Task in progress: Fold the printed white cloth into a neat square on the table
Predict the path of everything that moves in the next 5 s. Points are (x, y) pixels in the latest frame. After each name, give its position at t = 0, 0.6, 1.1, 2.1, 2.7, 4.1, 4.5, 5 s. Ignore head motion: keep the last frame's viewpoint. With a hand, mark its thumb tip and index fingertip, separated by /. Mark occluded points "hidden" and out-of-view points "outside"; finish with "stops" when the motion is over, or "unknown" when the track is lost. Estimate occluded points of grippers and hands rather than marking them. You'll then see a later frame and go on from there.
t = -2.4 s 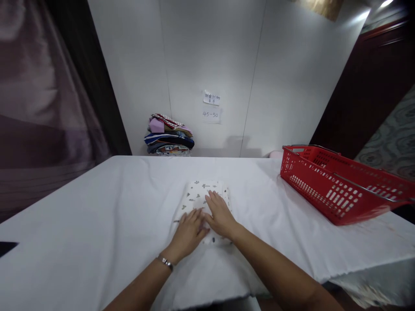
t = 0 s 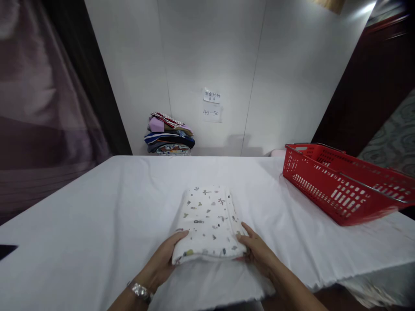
folded white printed cloth: (209, 221) (227, 230) (226, 221) (227, 212) (226, 212) (212, 198) (212, 194) (208, 191)
left hand: (188, 230)/(193, 229) (190, 204)/(187, 199) (192, 209)/(191, 210) (217, 199)/(215, 190) (207, 194)/(200, 196) (189, 208)/(182, 221) (187, 210)/(187, 219) (188, 215)/(187, 223)
right hand: (238, 233)/(240, 222) (259, 219)/(261, 210) (255, 200)/(255, 190) (229, 199)/(230, 190) (253, 206)/(257, 200) (242, 206)/(243, 198) (187, 199)/(187, 188) unknown

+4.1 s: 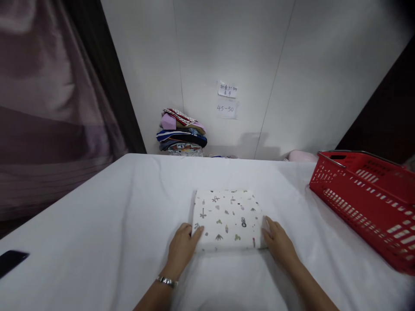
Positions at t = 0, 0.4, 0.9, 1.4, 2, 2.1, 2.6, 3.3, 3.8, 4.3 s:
left hand: (201, 228)/(193, 242) (199, 230)/(198, 239) (200, 235)/(198, 244) (204, 222)/(201, 211) (207, 205)/(208, 200) (207, 197)/(209, 192) (209, 192)/(209, 194) (212, 191)/(211, 193) (213, 194)/(216, 188) (221, 203)/(218, 192)
right hand: (263, 229)/(263, 217) (199, 216)/(199, 201) unknown

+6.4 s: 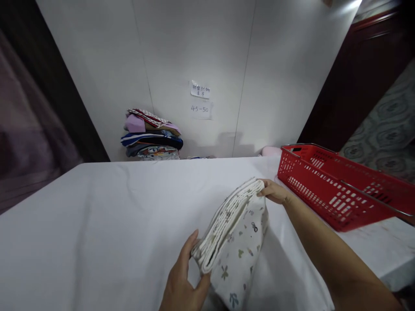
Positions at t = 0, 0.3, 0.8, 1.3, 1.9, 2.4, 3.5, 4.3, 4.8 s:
folded white printed cloth: (235, 239) (234, 242) (224, 239) (209, 222) (210, 222) (211, 223) stops
left hand: (207, 263)/(194, 232) (202, 262)/(188, 231) (186, 230)/(182, 226) (179, 226)/(176, 225) (184, 239)/(183, 237) (184, 261)/(188, 248) (192, 260)/(195, 245) (193, 235)/(196, 236) (194, 213)/(190, 214)
right hand: (259, 196)/(249, 186) (259, 198)/(249, 186) (225, 194)/(220, 184) (203, 195)/(201, 187) (231, 255)/(216, 246) (226, 261)/(218, 252) (225, 261)/(215, 253) (212, 232)/(212, 217) (214, 226)/(212, 214)

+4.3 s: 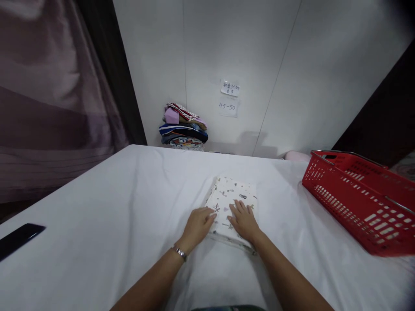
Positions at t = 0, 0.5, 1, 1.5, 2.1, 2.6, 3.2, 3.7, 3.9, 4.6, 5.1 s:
left hand: (215, 214)/(216, 216) (215, 198)/(212, 198) (211, 194)/(209, 198) (212, 195)/(209, 199) (212, 196)/(210, 198) (213, 196)/(210, 196) (215, 193)/(212, 194) (213, 195)/(211, 198) (212, 195)/(210, 197) stops
right hand: (230, 217)/(230, 205) (232, 212)/(231, 202) (229, 196)/(228, 191) (221, 182)/(216, 182) (220, 183)/(218, 184) (219, 182)/(217, 184) (220, 183)/(219, 184) (219, 183)/(216, 183) (220, 183)/(216, 185) (219, 183)/(218, 184) (218, 183)/(217, 176)

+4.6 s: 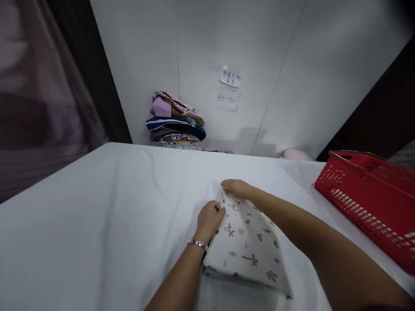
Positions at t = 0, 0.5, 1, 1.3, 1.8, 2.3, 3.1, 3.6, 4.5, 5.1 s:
left hand: (221, 210)/(219, 213) (218, 210)/(218, 211) (218, 211)/(217, 211) (218, 211)/(217, 212) (219, 211)/(218, 211) (219, 210)/(218, 211) (220, 210)/(218, 203) (220, 210)/(219, 204) (218, 208)/(218, 204) (218, 206)/(218, 200)
right hand: (227, 192)/(226, 193) (226, 191)/(224, 182) (222, 186)/(223, 185) (229, 178)/(228, 182) (225, 185)/(226, 187) (224, 184)/(224, 185) (224, 185)/(225, 186) (224, 185)/(222, 183) (219, 195)/(218, 186) (229, 202)/(229, 186)

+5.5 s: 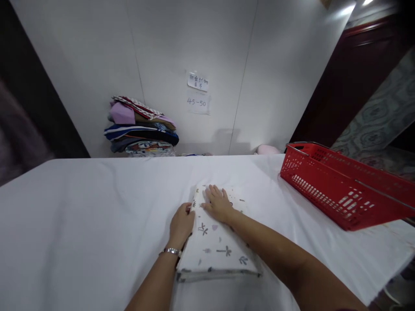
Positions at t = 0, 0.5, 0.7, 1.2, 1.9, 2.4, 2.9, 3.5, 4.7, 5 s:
folded white printed cloth: (219, 229) (219, 229) (219, 228) (220, 227) (239, 232) (240, 232) (240, 232) (240, 231) (242, 234) (243, 235)
left hand: (191, 212)/(193, 206) (192, 212)/(194, 208) (192, 212)/(194, 208) (194, 213)/(192, 210) (213, 253)/(213, 250) (224, 292)/(226, 288) (221, 283)/(224, 283) (224, 273)/(222, 281) (232, 274)/(229, 289) (237, 268)/(230, 287)
right hand: (203, 205)/(205, 191) (195, 205)/(193, 194) (210, 213)/(209, 197) (243, 227)/(245, 205) (243, 281)/(236, 269) (240, 286)/(231, 274) (242, 278)/(231, 272) (245, 272)/(233, 263) (244, 279)/(230, 270) (243, 285)/(229, 273)

